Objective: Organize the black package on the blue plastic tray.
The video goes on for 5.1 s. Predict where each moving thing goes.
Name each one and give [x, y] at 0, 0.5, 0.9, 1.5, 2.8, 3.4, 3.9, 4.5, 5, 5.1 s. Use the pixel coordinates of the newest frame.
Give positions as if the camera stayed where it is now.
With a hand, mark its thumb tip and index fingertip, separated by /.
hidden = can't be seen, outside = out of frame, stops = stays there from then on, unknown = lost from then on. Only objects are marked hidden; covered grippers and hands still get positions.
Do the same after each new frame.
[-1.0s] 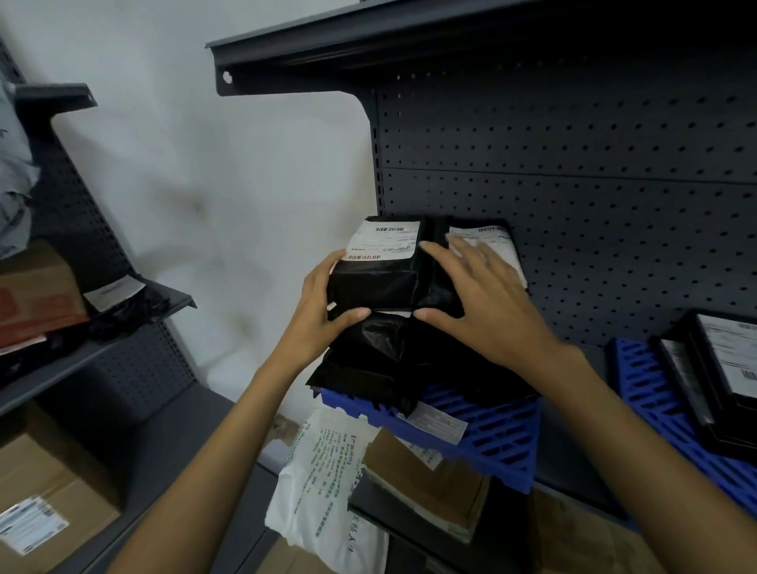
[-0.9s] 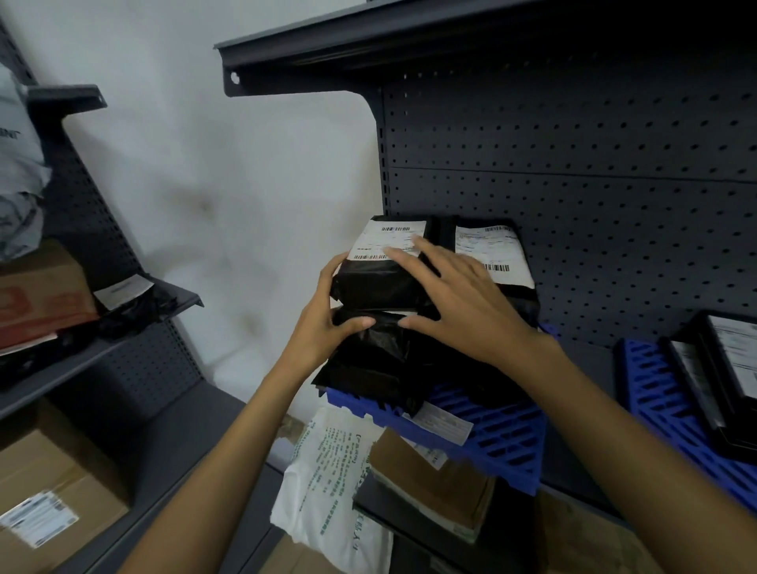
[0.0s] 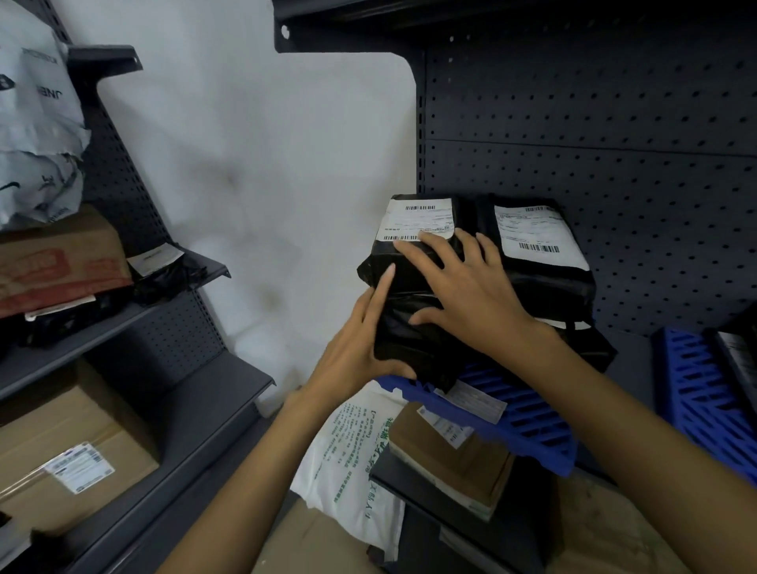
black package with white label: [414, 243] [423, 228] [422, 228] [427, 229] [436, 231] [436, 231] [436, 231] [447, 233] [434, 229] [436, 229]
black plastic-wrapped package: [409, 337] [419, 313] [423, 304] [421, 304] [430, 310] stops
black package with white label: [538, 254] [538, 254] [538, 254] [538, 254] [558, 260] [590, 271] [560, 269] [544, 264] [525, 254] [527, 255]
black plastic-wrapped package: [570, 347] [570, 347] [570, 347] [570, 347] [571, 349] [587, 357] [548, 355] [509, 340] [492, 331] [494, 334]
left hand: [422, 366]/[386, 269] [420, 330]/[408, 254] [425, 320]/[401, 241] [427, 323]/[400, 244] [543, 314]/[512, 243] [580, 368]/[553, 263] [547, 347]/[515, 259] [461, 229]/[455, 201] [450, 244]/[449, 226] [447, 243]/[449, 226]
right hand: [406, 316]/[404, 235] [435, 277]/[416, 213] [440, 279]/[414, 215] [437, 257]/[426, 220] [576, 290]/[594, 250] [595, 323]/[637, 263] [554, 345]/[605, 271] [518, 351]/[583, 268] [507, 323]/[563, 252] [514, 312]/[563, 248]

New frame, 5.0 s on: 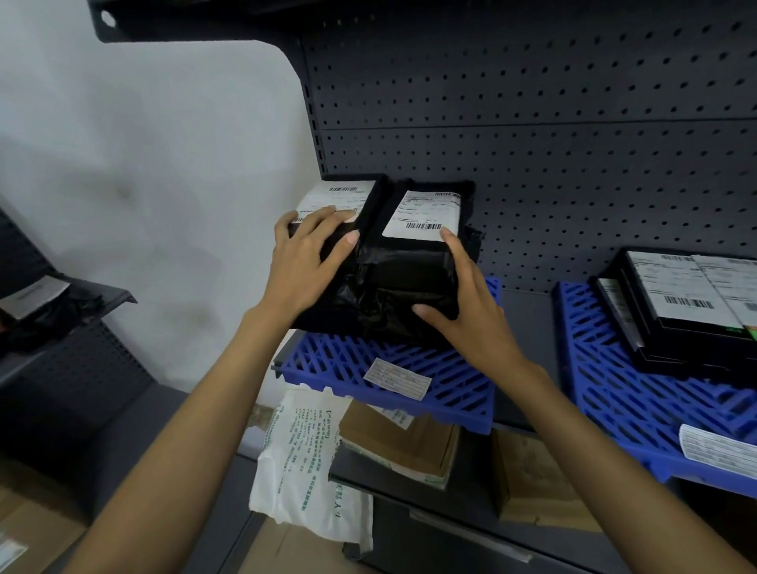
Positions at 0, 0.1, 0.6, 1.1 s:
right hand: [415, 303]/[452, 228] [418, 292]/[452, 224] [395, 292]/[390, 225] [395, 288]/[397, 225]

